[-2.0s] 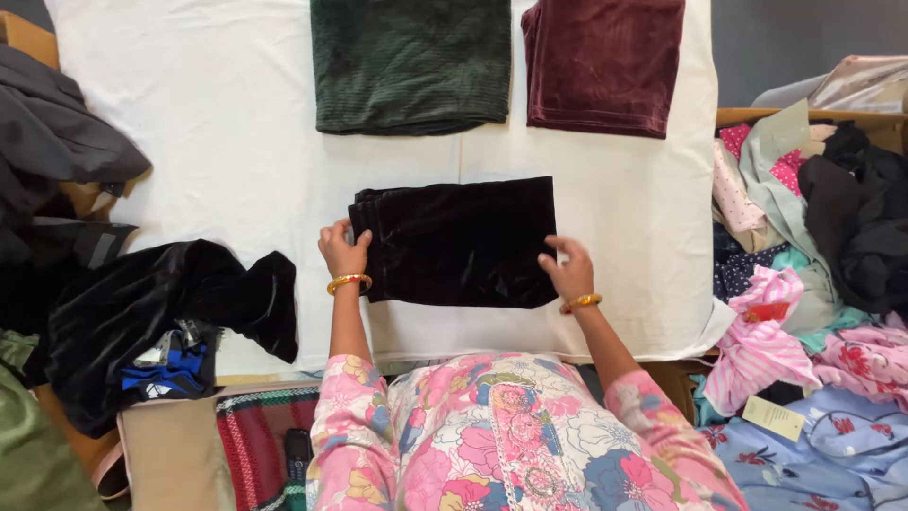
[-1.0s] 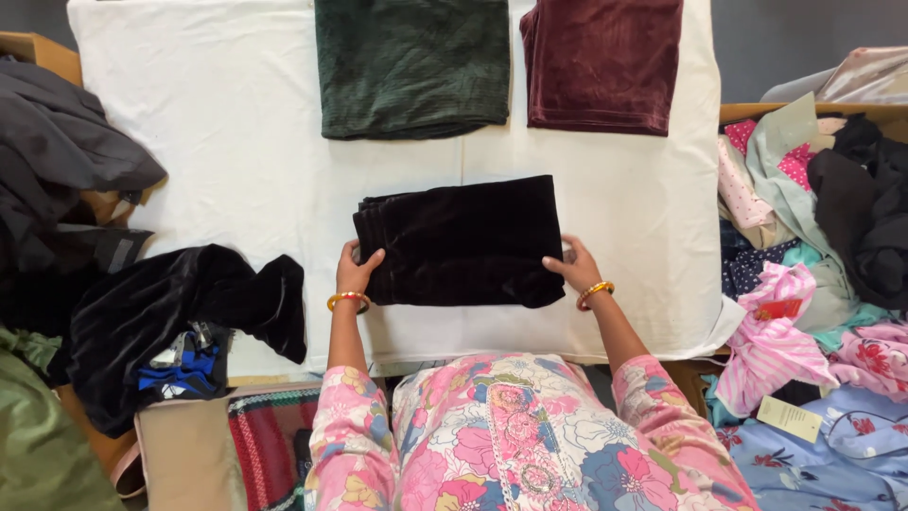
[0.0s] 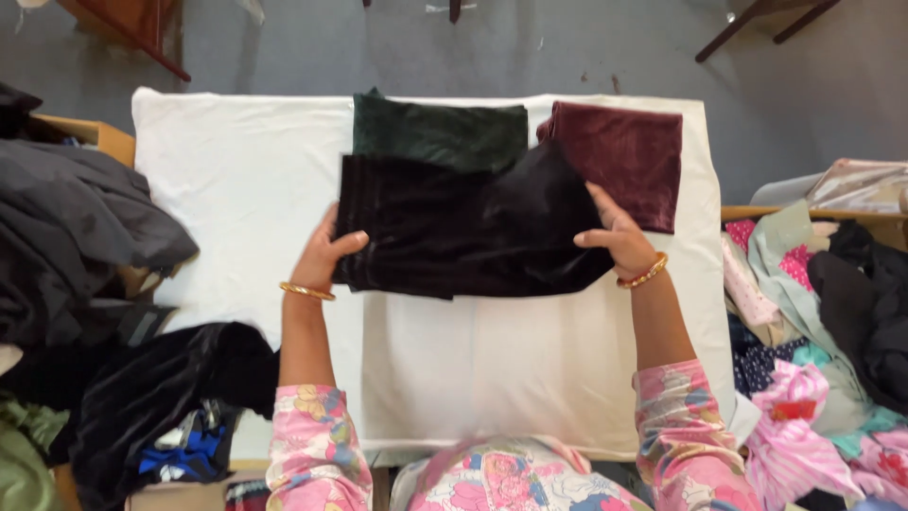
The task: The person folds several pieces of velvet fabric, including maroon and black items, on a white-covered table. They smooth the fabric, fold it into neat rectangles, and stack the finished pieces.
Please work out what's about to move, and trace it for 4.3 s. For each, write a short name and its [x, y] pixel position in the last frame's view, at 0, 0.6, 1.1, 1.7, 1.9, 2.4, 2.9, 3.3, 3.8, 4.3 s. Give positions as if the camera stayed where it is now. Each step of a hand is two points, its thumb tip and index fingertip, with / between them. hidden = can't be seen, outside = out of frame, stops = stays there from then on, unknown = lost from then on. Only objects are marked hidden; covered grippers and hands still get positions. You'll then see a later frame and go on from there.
black velvet drawstring pants: [471, 227] [429, 143] [423, 150] [424, 164] stops
maroon velvet pants: [624, 159] [624, 159] [624, 159] [624, 159] [624, 159] [581, 185] [555, 272] [561, 272] [516, 335] [482, 327]
left hand: [364, 236]/[362, 202] [349, 155]/[336, 145] [404, 160]/[389, 123] [411, 247]/[406, 236] [493, 315]/[491, 301] [560, 274]/[568, 276] [512, 302]/[535, 299] [553, 322]/[529, 294] [425, 340]/[414, 290] [422, 343]/[416, 326]
right hand: [579, 242]/[572, 185] [505, 176]/[521, 146] [450, 176]/[465, 138] [570, 224]/[574, 187] [598, 222]/[586, 197] [605, 214]/[595, 200] [558, 337]/[559, 301] [576, 309]/[568, 292] [657, 315]/[644, 294] [617, 322]/[627, 302]

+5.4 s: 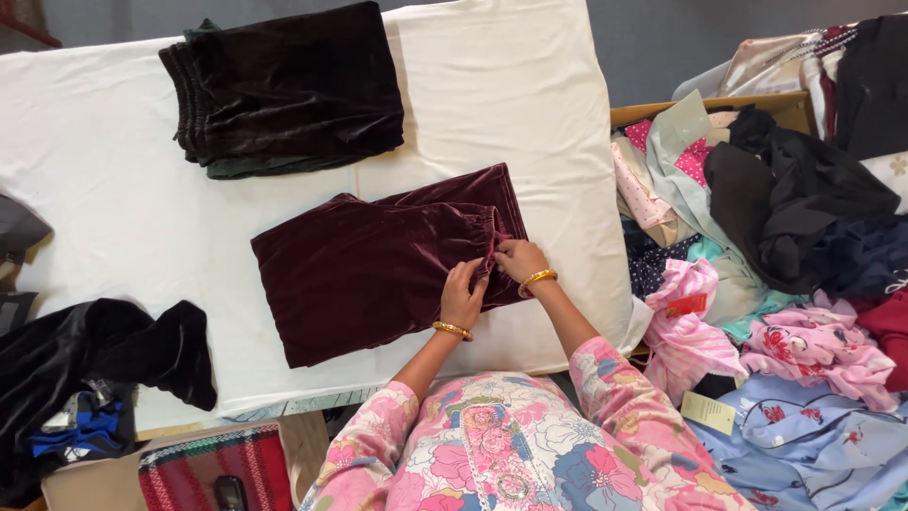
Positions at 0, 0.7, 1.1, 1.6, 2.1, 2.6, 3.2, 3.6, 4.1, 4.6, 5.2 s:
maroon velvet pants: [386, 267] [386, 268] [384, 265] [388, 266] [402, 266] [311, 297] [254, 315] [255, 315] [311, 292] [360, 277] [358, 276]
left hand: [486, 276]/[483, 260] [485, 267]/[480, 251] [500, 289]/[490, 251] [492, 254]/[487, 243] [434, 259]/[426, 245] [42, 377]/[41, 357] outside outside [188, 338]/[172, 322] [358, 330]/[352, 308] [369, 350]/[373, 333]
right hand: [496, 251]/[498, 245] [491, 230]/[492, 216] [505, 241]/[512, 223] [498, 258]/[516, 235] [454, 281]/[456, 266] [525, 252]/[543, 229] [535, 248]/[550, 240] [527, 257]/[541, 248] [430, 270]/[429, 255] [363, 288]/[378, 269] [317, 308]/[323, 290]

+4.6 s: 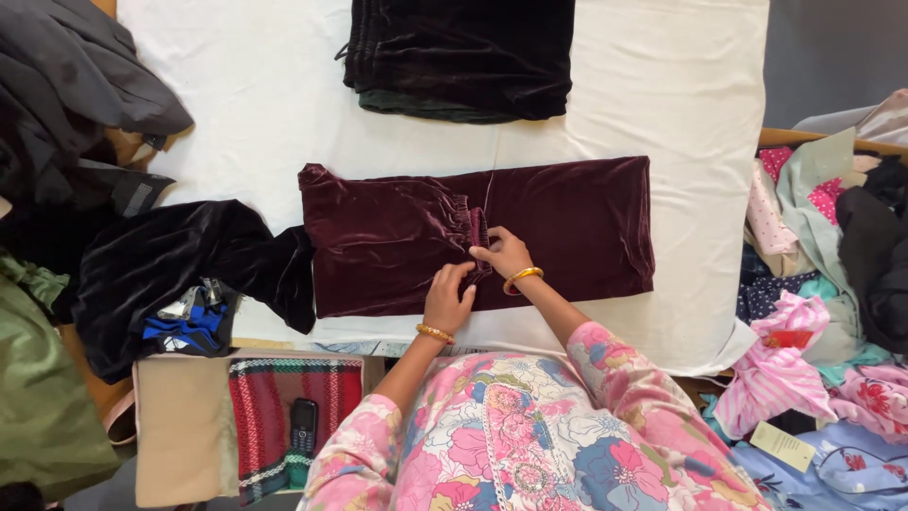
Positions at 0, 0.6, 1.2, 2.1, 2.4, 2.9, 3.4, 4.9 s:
maroon velvet pants: [475, 237] [477, 236] [465, 235] [469, 235] [465, 234] [478, 234] [545, 240] [564, 227]
left hand: [472, 287]/[471, 265] [474, 310]/[480, 294] [344, 275]/[320, 251] [338, 333]/[341, 325] [290, 267]/[260, 262] [372, 253]/[363, 241] [565, 301]/[556, 281] [610, 176]/[630, 146]
right hand: [474, 248]/[487, 233] [435, 258]/[441, 242] [422, 258]/[425, 242] [437, 265]/[447, 237] [452, 268]/[455, 245] [505, 275]/[505, 260] [580, 250]/[569, 246] [616, 277]/[621, 264]

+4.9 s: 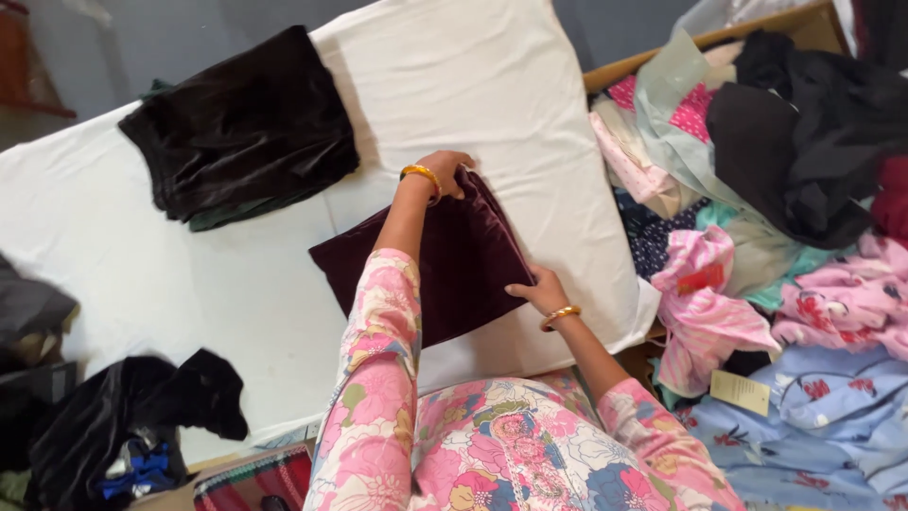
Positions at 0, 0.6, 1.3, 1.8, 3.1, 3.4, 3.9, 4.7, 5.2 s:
maroon velvet pants: [433, 263] [339, 257] [173, 146] [279, 134] [266, 148] [247, 150] [258, 150] [269, 145] [272, 139]
left hand: [458, 195]/[470, 156] [223, 283]/[207, 254] [276, 222]/[244, 201] [168, 163]/[150, 157] [203, 212]/[172, 187] [363, 209]/[357, 167] [362, 206]/[370, 176] [372, 204]/[371, 168] [256, 233]/[217, 214]
right hand: [510, 288]/[516, 270] [452, 259]/[448, 237] outside [367, 83]/[378, 57] [373, 162]/[380, 111] [382, 212]/[379, 139] [399, 133]/[400, 107] [352, 76]/[362, 36] [342, 118]/[314, 92]

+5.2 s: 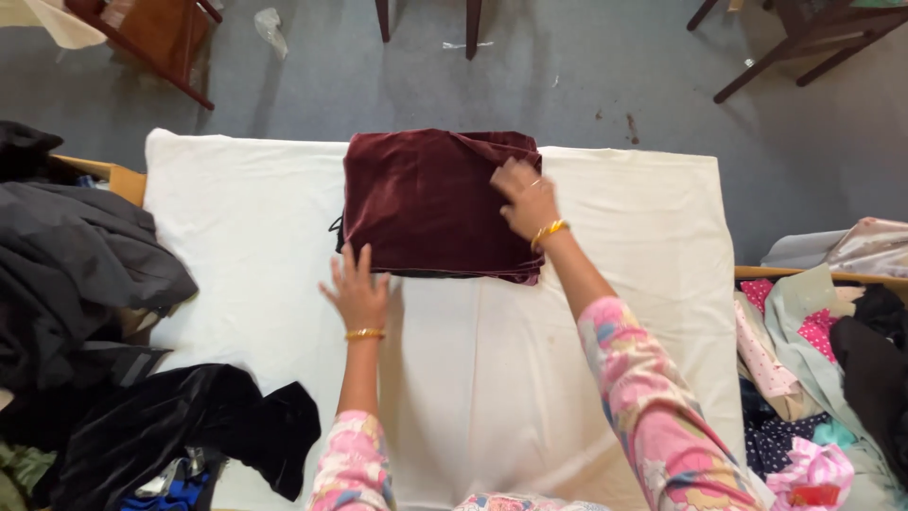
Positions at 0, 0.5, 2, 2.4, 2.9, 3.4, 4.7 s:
maroon velvet pants: [443, 204] [385, 264] stops
black velvet skirt with gold buckle: [187, 422] [187, 422] [336, 426] [399, 384] [404, 386] [409, 393] [422, 393]
left hand: [388, 274]/[365, 246] [299, 397]/[276, 385] [495, 479]/[496, 455] [405, 417]/[405, 401] [402, 383]/[407, 366] [445, 424]/[432, 413] [151, 425]/[141, 405]
right hand: [503, 209]/[491, 183] [493, 303]/[487, 275] [488, 369]/[472, 348] [548, 363]/[552, 344] [518, 402]/[513, 395] [500, 354]/[479, 324] [656, 343]/[703, 330]

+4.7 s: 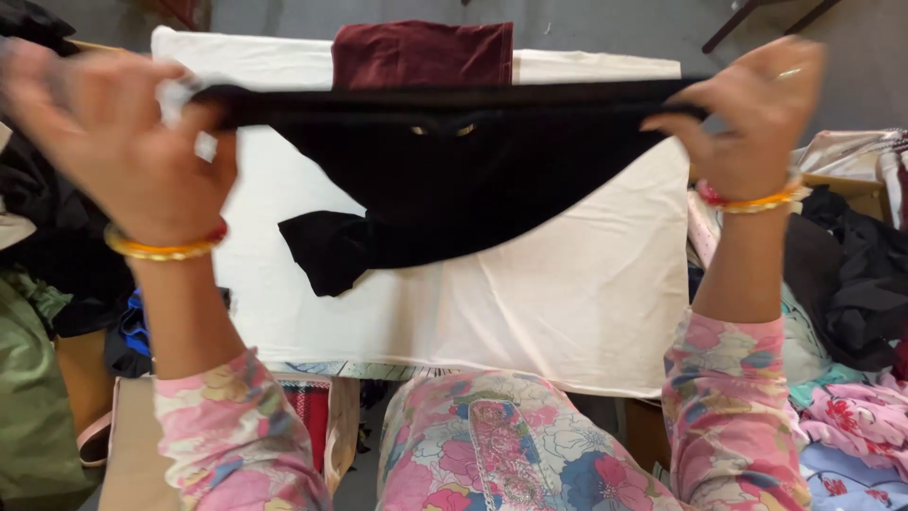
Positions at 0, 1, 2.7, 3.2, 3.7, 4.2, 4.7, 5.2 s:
black velvet skirt with gold buckle: [440, 170] [363, 170] [641, 259] [499, 101] [459, 201] [451, 215] [458, 234] [458, 242]
left hand: [219, 130]/[215, 103] [219, 117]/[187, 107] [354, 216]/[343, 215] [178, 122]/[141, 115] [292, 283]/[278, 282] [240, 305]/[218, 292] [274, 313]/[250, 303] [249, 335]/[227, 321]
right hand: [645, 127]/[687, 109] [511, 117]/[531, 110] unknown

